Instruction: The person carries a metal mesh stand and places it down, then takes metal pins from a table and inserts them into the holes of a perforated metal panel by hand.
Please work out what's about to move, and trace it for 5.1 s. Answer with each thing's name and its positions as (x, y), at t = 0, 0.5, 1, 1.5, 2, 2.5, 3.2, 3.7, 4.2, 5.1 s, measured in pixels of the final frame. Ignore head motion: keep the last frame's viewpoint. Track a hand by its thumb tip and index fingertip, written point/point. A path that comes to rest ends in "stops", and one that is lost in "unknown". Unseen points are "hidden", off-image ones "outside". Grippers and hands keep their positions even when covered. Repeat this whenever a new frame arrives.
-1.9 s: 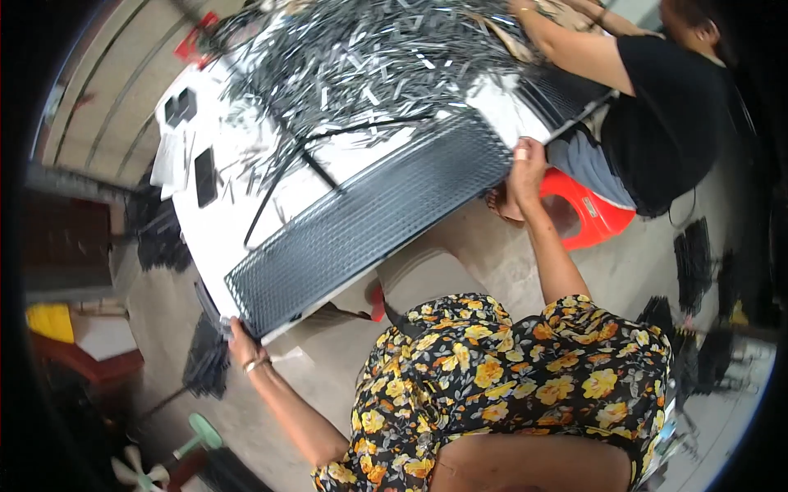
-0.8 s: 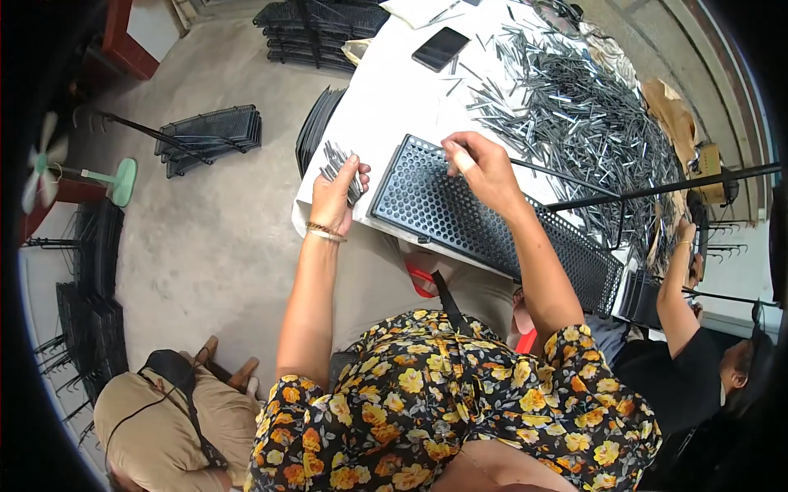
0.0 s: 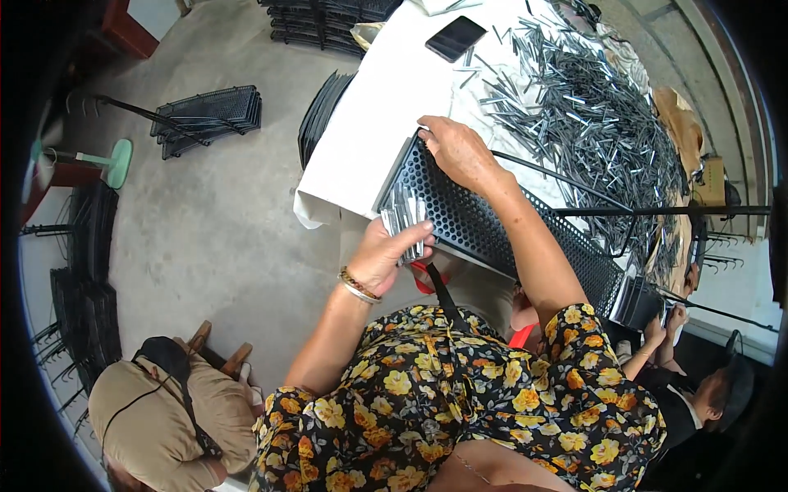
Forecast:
bundle of metal pins: (405, 221) (410, 225) (429, 216) (428, 220) (416, 224) (421, 225) (421, 222) (417, 222) (418, 212) (437, 213)
single metal pin: hidden hidden hidden hidden (442, 227) (460, 130) (451, 130) (446, 130) hidden hidden
left hand: (423, 218)/(423, 218) (428, 218)/(430, 215) (449, 215)/(449, 209) (446, 220)/(447, 214) (435, 222)/(436, 217) (439, 221)/(440, 220) (440, 223)/(443, 218) (436, 221)/(439, 216) (436, 208)/(441, 204) (456, 211)/(457, 206)
right hand: (426, 135)/(427, 125) (421, 169)/(420, 166) (447, 194)/(440, 192) (451, 197)/(443, 199) (447, 201)/(440, 200) (459, 123)/(460, 117) (444, 132)/(447, 123) (441, 134)/(445, 128) (435, 189)/(430, 191) (472, 127)/(473, 115)

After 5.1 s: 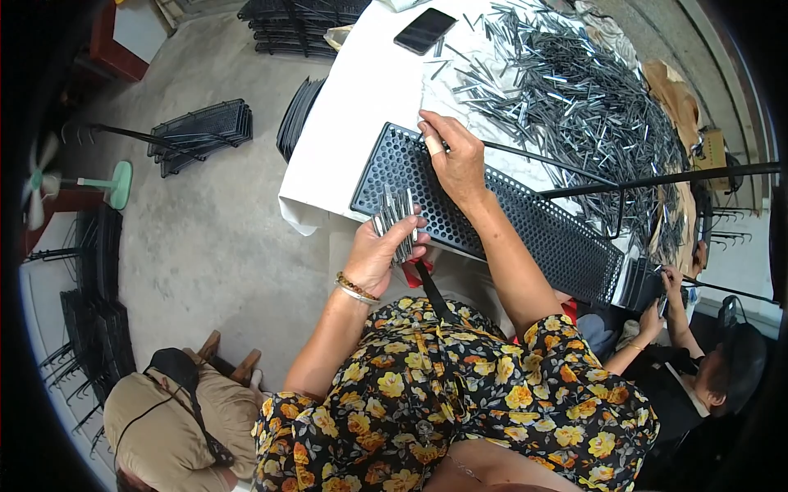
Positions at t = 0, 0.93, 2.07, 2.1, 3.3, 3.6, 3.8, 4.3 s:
bundle of metal pins: (395, 221) (377, 224) (385, 203) (385, 203) (340, 205) (357, 209) (375, 218) (385, 228)
single metal pin: hidden hidden (413, 186) (413, 186) (439, 140) (437, 141) (437, 142) (431, 149)
left hand: (414, 217)/(417, 211) (394, 222)/(397, 215) (401, 197)/(403, 192) (402, 198)/(404, 193) (359, 199)/(360, 193) (375, 207)/(377, 200) (394, 221)/(396, 214) (404, 233)/(406, 226)
right hand: (425, 127)/(424, 114) (402, 167)/(403, 159) (418, 163)/(414, 163) (419, 164)/(415, 164) (431, 137)/(436, 128) (427, 138)/(431, 130) (429, 137)/(434, 127) (424, 144)/(424, 133)

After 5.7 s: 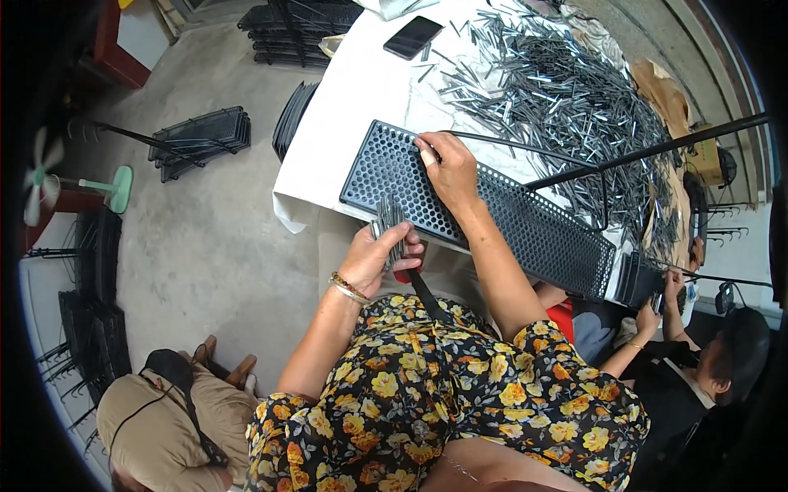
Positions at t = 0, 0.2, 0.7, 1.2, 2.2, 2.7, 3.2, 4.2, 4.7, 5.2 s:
bundle of metal pins: (390, 226) (395, 218) (395, 211) (395, 209) (409, 233) (412, 213) (410, 208) (416, 217) (418, 224) (419, 228)
single metal pin: hidden hidden hidden (419, 218) (446, 148) hidden hidden hidden hidden hidden
single metal pin: hidden hidden hidden hidden hidden hidden (427, 205) (472, 153) (470, 156) (465, 155)
left hand: (406, 224)/(412, 227) (411, 215)/(418, 218) (410, 210)/(417, 205) (411, 209)/(418, 207) (423, 230)/(428, 235) (426, 215)/(432, 218) (426, 208)/(433, 206) (431, 214)/(436, 216) (431, 223)/(438, 224) (431, 226)/(439, 228)
right hand: (423, 141)/(426, 132) (422, 150)/(424, 143) (416, 196)/(411, 192) (423, 197)/(418, 195) (441, 145)/(443, 138) (429, 179)/(426, 173) (436, 189)/(431, 186) (461, 145)/(461, 135) (462, 148)/(462, 139) (454, 149)/(456, 141)

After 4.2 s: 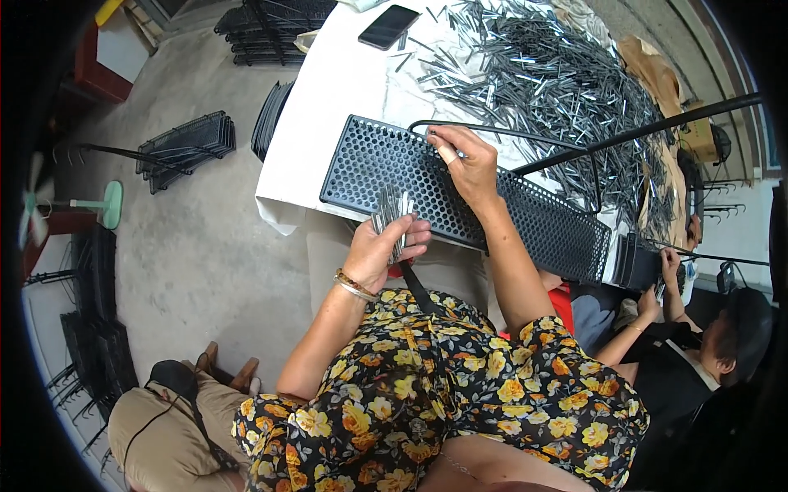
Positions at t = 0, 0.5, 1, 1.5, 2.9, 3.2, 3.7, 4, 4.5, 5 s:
bundle of metal pins: (393, 220) (396, 227) (397, 231) (396, 231) (397, 195) (393, 200) (411, 228) (415, 228) (420, 224) (422, 226)
single metal pin: hidden hidden hidden hidden (423, 190) (422, 191) (464, 152) hidden hidden hidden
left hand: (407, 216)/(415, 217) (409, 225)/(417, 225) (410, 228)/(418, 229) (412, 227)/(419, 226) (413, 195)/(420, 193) (413, 198)/(419, 197) (431, 227)/(435, 227) (431, 228)/(437, 230) (437, 228)/(442, 227) (438, 228)/(443, 229)
right hand: (436, 140)/(435, 129) (438, 143)/(437, 133) (429, 144)/(431, 135) (427, 149)/(429, 140) (432, 172)/(426, 165) (435, 177)/(429, 170) (457, 147)/(456, 135) (440, 151)/(437, 137) (435, 183)/(428, 185) (473, 139)/(475, 128)

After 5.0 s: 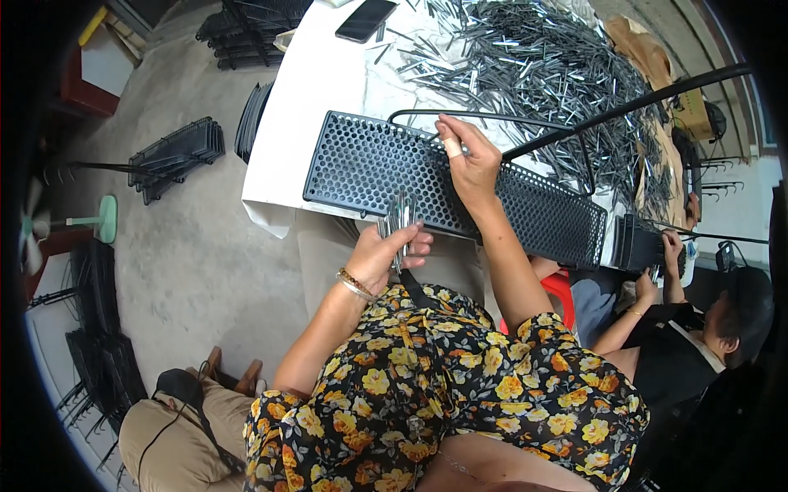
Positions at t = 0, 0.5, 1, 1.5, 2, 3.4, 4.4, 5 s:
bundle of metal pins: (398, 225) (397, 229) (397, 227) (401, 207) (408, 212) (412, 202) (418, 212) (419, 210)
single metal pin: hidden hidden hidden (438, 184) (463, 142) hidden hidden hidden
left hand: (414, 227)/(421, 227) (412, 229)/(419, 229) (414, 230)/(421, 226) (419, 209)/(424, 206) (427, 210)/(432, 206) (431, 205)/(434, 198) (435, 214)/(440, 208) (436, 213)/(442, 208)
right hand: (444, 129)/(446, 117) (427, 142)/(428, 130) (416, 203)/(411, 201) (458, 155)/(453, 151) (456, 133)/(460, 123) (434, 184)/(431, 183) (463, 141)/(464, 133) (458, 138)/(460, 130)

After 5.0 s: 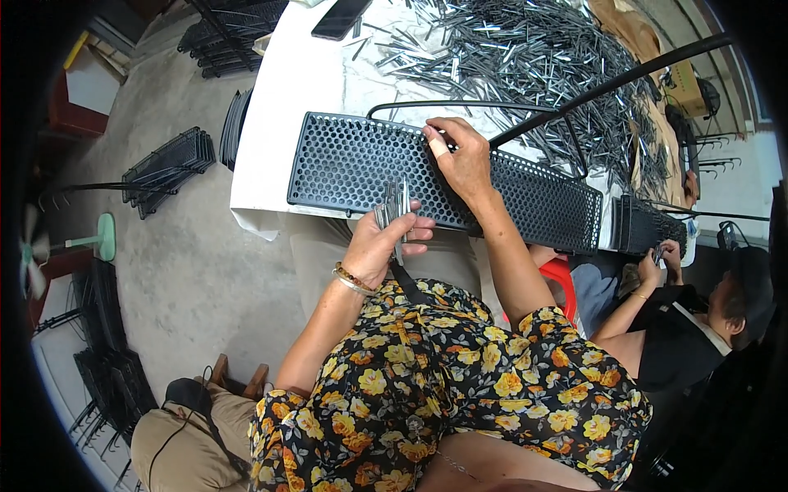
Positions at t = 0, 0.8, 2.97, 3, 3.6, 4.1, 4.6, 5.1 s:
bundle of metal pins: (394, 210) (361, 212) (273, 230) (274, 230) (286, 233) (277, 233) (278, 225) (289, 211)
single metal pin: hidden hidden hidden hidden hidden (286, 213) (288, 169) (304, 187)
left hand: (411, 213)/(418, 206) (376, 205)/(388, 206) (286, 219)/(297, 210) (286, 218)/(297, 209) (295, 223)/(309, 217) (289, 221)/(300, 210) (287, 214)/(300, 204) (303, 202)/(310, 201)
right hand: (429, 132)/(432, 122) (423, 135)/(423, 127) (272, 192)/(276, 192) (273, 187)/(277, 187) (278, 140)/(283, 131) (279, 196)/(284, 196) (289, 144)/(293, 140) (301, 169)/(300, 164)

